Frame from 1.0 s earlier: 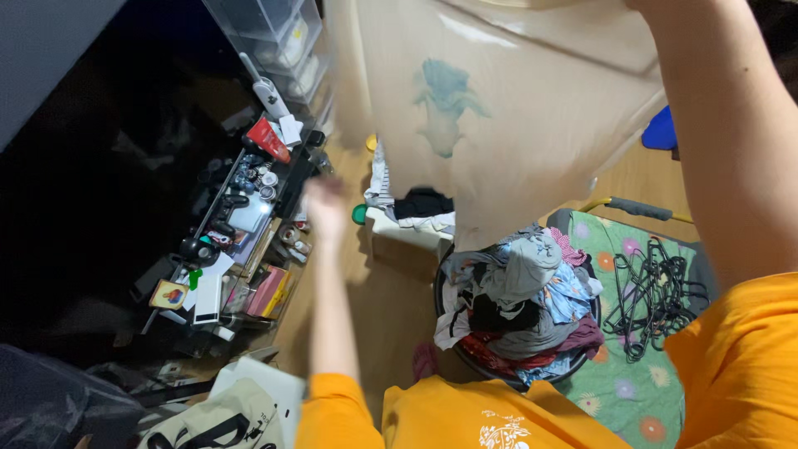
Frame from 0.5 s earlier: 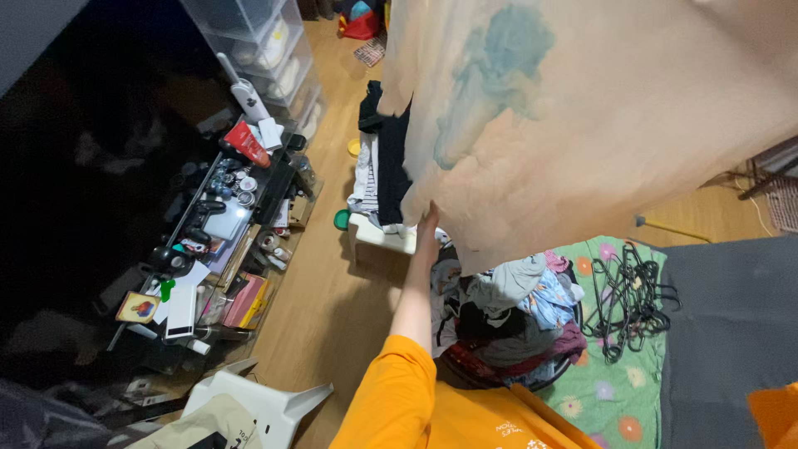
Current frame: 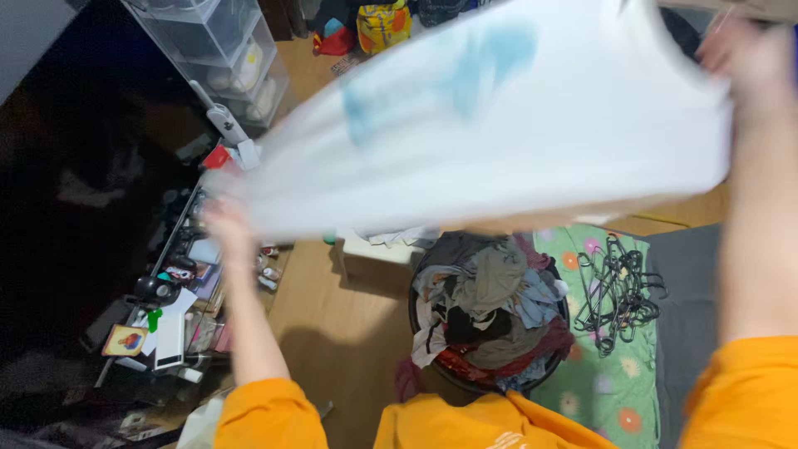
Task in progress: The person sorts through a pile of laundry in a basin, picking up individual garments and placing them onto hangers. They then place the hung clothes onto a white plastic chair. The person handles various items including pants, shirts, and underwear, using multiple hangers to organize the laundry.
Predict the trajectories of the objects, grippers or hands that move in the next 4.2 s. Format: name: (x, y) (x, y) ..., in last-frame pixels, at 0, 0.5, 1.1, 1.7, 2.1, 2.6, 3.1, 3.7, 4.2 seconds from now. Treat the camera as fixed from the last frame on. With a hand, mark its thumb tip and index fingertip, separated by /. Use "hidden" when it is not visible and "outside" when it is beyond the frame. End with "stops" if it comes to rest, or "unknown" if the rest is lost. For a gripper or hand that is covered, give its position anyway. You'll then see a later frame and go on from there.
white shirt with blue print: (486, 131) (487, 212) (496, 223) (445, 216) (433, 216) (417, 233) (458, 236) (494, 212) (395, 194)
black plastic hanger: hidden (629, 155) (576, 113) (502, 100) (499, 99) (523, 160) (561, 151) (533, 101) (410, 83)
left hand: (261, 210)/(252, 210) (307, 254)/(298, 261) (469, 260)/(469, 264) (397, 225)/(399, 222) (399, 240)/(401, 234) (343, 205)/(353, 202) (391, 274)/(379, 266) (355, 321)/(350, 309) (355, 141)/(321, 82)
right hand: (711, 46)/(697, 72) (658, 156)/(654, 174) (575, 81)/(579, 106) (472, 91)/(462, 110) (477, 94)/(472, 115) (525, 151)/(523, 152) (545, 152)/(538, 160) (526, 112)/(513, 110) (419, 101)/(417, 106)

